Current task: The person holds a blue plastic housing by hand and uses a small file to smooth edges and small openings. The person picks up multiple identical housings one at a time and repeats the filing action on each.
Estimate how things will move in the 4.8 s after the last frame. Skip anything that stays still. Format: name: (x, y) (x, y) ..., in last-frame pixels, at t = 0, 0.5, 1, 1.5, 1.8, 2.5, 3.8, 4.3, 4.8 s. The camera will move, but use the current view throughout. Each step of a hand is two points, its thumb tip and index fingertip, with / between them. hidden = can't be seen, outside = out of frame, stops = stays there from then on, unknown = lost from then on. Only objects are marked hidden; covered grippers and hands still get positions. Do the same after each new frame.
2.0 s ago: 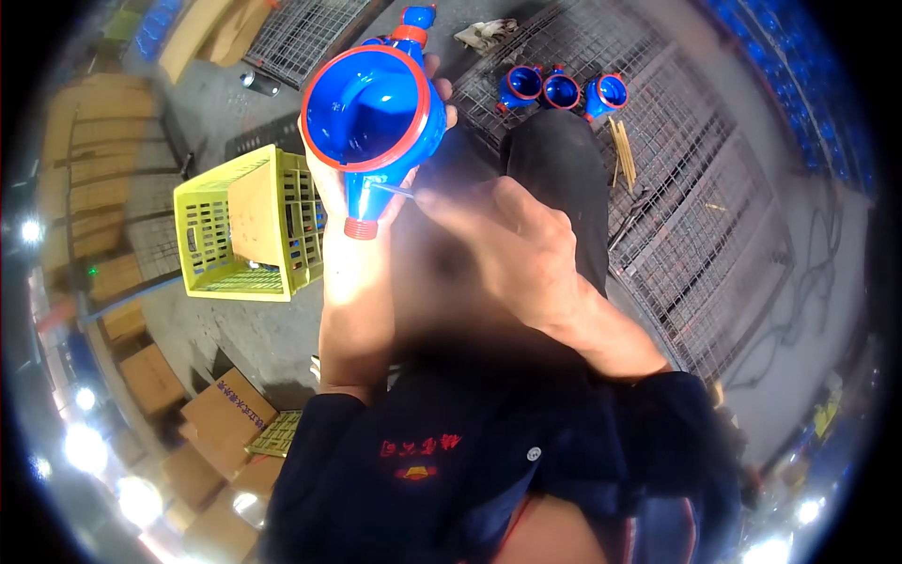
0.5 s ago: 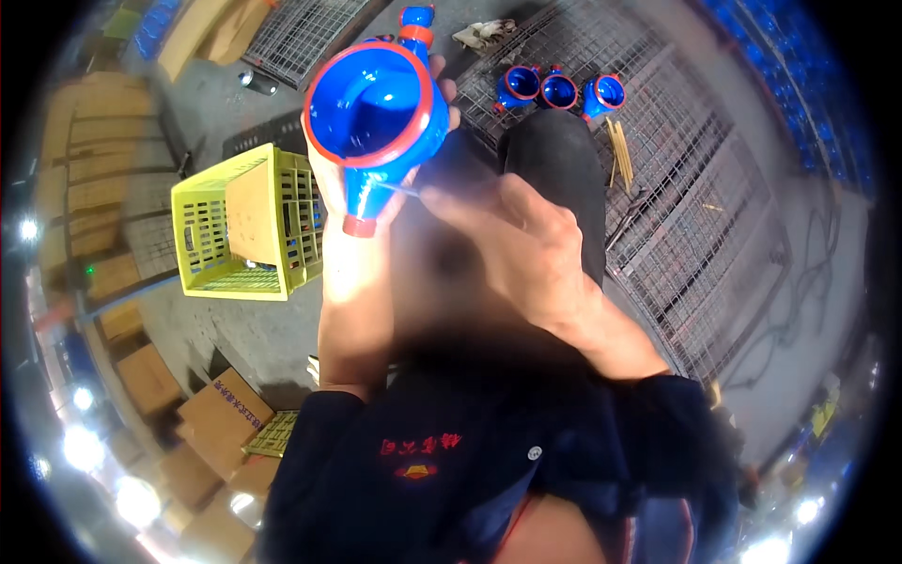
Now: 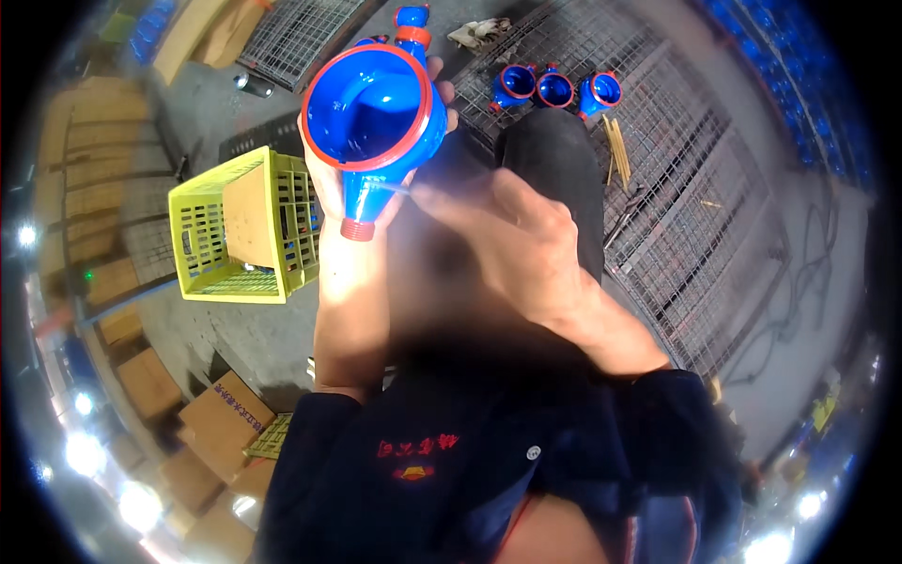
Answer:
blue housing with red rims: (374, 118) (366, 127) (361, 182) (464, 102) (561, 59) (581, 41) (590, 48) stops
blue housing with red rims: (372, 41) (372, 41) (372, 41) (372, 41) (372, 41) (371, 53) (421, 193) (439, 207) (540, 143)
small thin metal file: (395, 189) (481, 212) (490, 116) (531, 88) (604, 24) (610, 34) (631, 253) (641, 349) (720, 186)
left hand: (295, 97)/(385, 49) (304, 89)/(388, 44) (313, 124)/(383, 77) (410, 41)/(464, 45) (437, 38)/(431, 30) (356, 54)/(356, 62) (357, 210)/(359, 135) (340, 216)/(345, 142) (327, 116)/(337, 52)
right hand: (469, 223)/(419, 193) (491, 235)/(493, 173) (393, 253)/(453, 97) (486, 118)/(503, 61) (564, 31)/(571, 33) (582, 31)/(582, 28) (464, 237)/(463, 150) (457, 323)/(483, 259) (656, 130)/(626, 73)

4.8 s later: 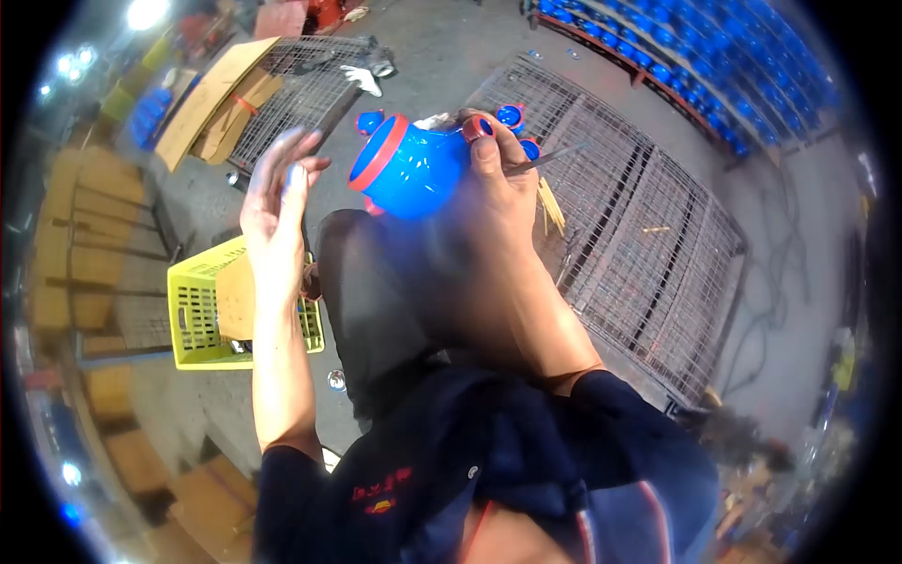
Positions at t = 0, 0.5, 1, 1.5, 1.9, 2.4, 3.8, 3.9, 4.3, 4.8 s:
blue housing with red rims: (413, 169) (429, 198) (361, 222) (398, 198) (395, 200) (398, 207) stops
small thin metal file: (550, 158) (592, 240) (603, 266) hidden hidden hidden hidden hidden hidden hidden
large steel drill bit: (564, 261) (564, 261) (564, 261) (564, 261) (565, 269) (434, 235) (436, 243) (434, 244) (426, 247) (421, 245)
left hand: (300, 166)/(305, 136) (411, 198)/(418, 182) (329, 221)/(339, 213) (380, 197)/(384, 193) (385, 211)/(386, 198) (391, 232)/(392, 212) (405, 233)/(407, 222) (404, 232)/(407, 222) (395, 237)/(399, 229) (393, 231)/(397, 221)
right hand: (474, 137)/(464, 116) (441, 215)/(447, 177) (600, 277)/(600, 273) (556, 263)/(580, 260) (576, 263)/(574, 261) (451, 291)/(440, 265) (443, 296)/(440, 258) (441, 297)/(437, 258) (434, 298)/(432, 258) (429, 291)/(430, 252)

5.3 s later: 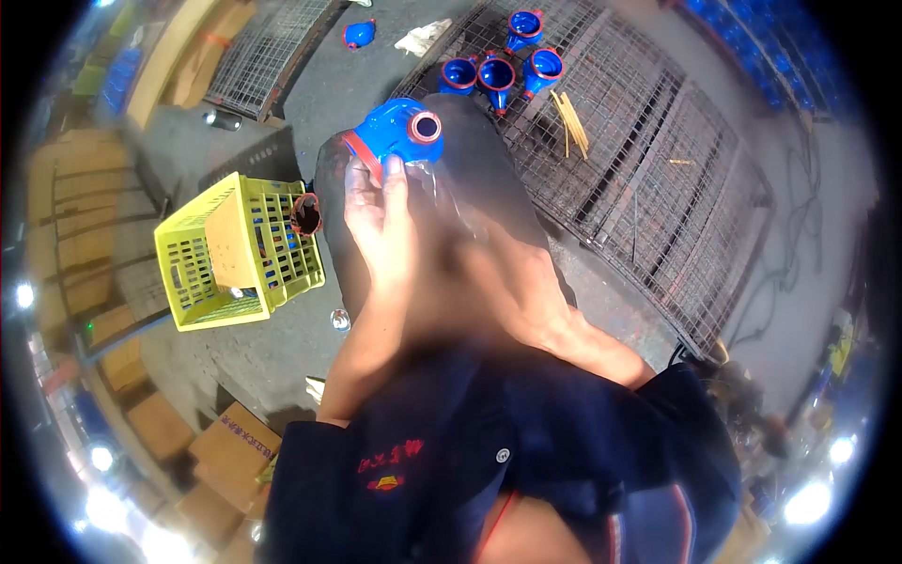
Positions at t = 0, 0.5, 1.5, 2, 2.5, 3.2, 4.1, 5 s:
blue housing with red rims: (397, 138) (399, 139) (405, 130) (407, 129) (410, 128) (406, 127) (372, 134) (421, 154)
large steel drill bit: (462, 220) (551, 197) (574, 172) (564, 174) (571, 187) (570, 181) (663, 190) (602, 193)
left hand: (393, 163)/(393, 143) (389, 154)/(386, 133) (424, 159)/(403, 134) (427, 161)/(411, 128) (432, 165)/(413, 128) (435, 162)/(410, 127) (364, 165)/(352, 136) (394, 170)/(394, 144)
right hand: (471, 260)/(469, 202) (575, 247)/(533, 228) (479, 171)/(513, 144) (470, 162)/(503, 138) (462, 163)/(497, 139) (457, 164)/(490, 147) (667, 173)/(660, 190) (600, 183)/(603, 178)

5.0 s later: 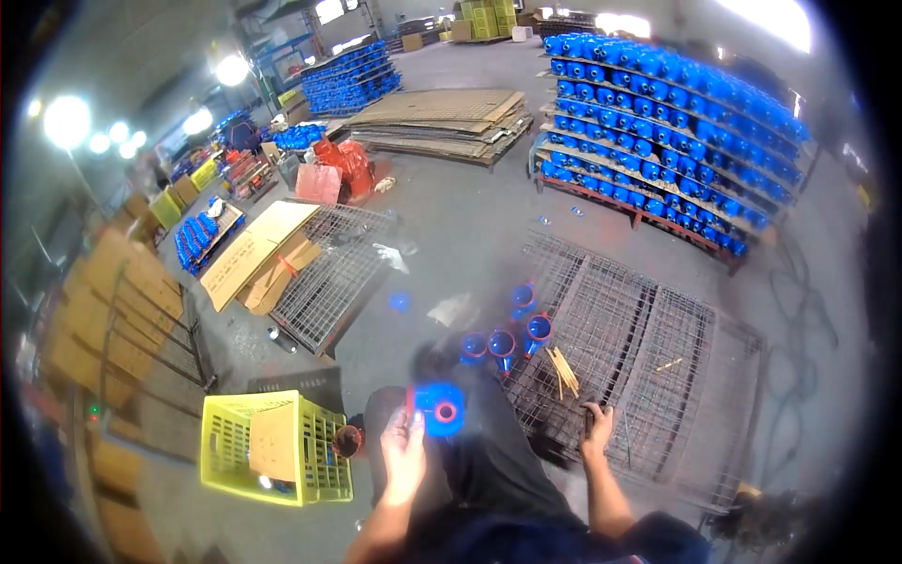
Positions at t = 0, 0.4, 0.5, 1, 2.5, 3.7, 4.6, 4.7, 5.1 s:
blue housing with red rims: (437, 409) (411, 420) (402, 423) (416, 420) (365, 362) (340, 141) (426, 86) (428, 79) (436, 67)
left hand: (420, 418)/(420, 402) (393, 428)/(397, 419) (385, 430)/(388, 423) (390, 420)/(395, 410) (362, 353)/(362, 361) (333, 133)/(333, 148) (414, 83)/(415, 94) (418, 76)/(420, 86) (428, 63)/(427, 71)
right hand: (585, 413)/(587, 408) (582, 423)/(579, 419) (581, 427)/(578, 421) (580, 428)/(576, 421) (479, 433)/(478, 426) (457, 151)/(455, 156) (519, 100)/(520, 105) (524, 97)/(525, 102) (549, 106)/(547, 111)

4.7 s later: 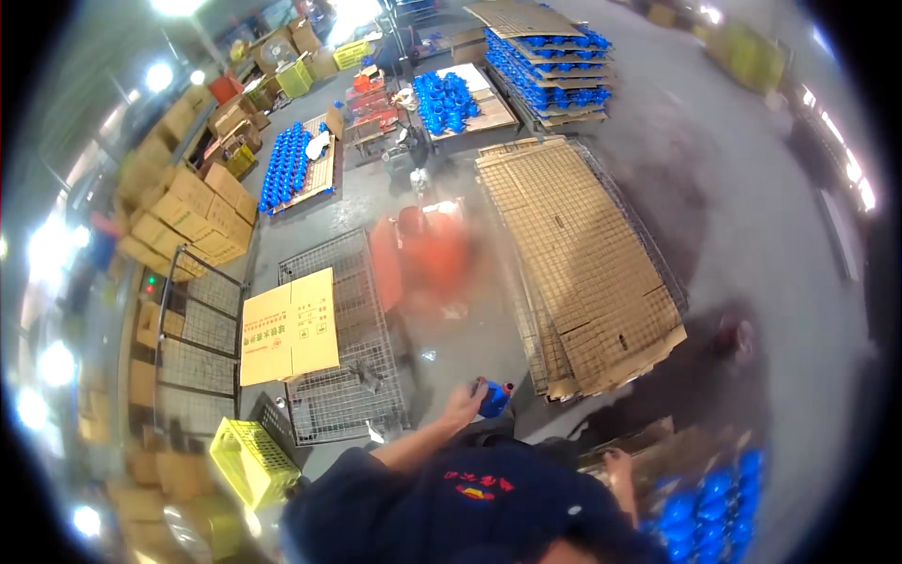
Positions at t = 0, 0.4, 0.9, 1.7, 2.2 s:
blue housing with red rims: (492, 398) (540, 363) (650, 327) (713, 256) (705, 180)
left hand: (481, 387)/(478, 390) (532, 355)/(525, 356) (647, 316)/(640, 321) (710, 247)/(702, 252) (701, 172)/(698, 175)
right hand: (603, 454)/(604, 449) (643, 440)/(638, 438) (693, 411)/(691, 412) (769, 303)/(766, 303) (747, 226)/(743, 228)

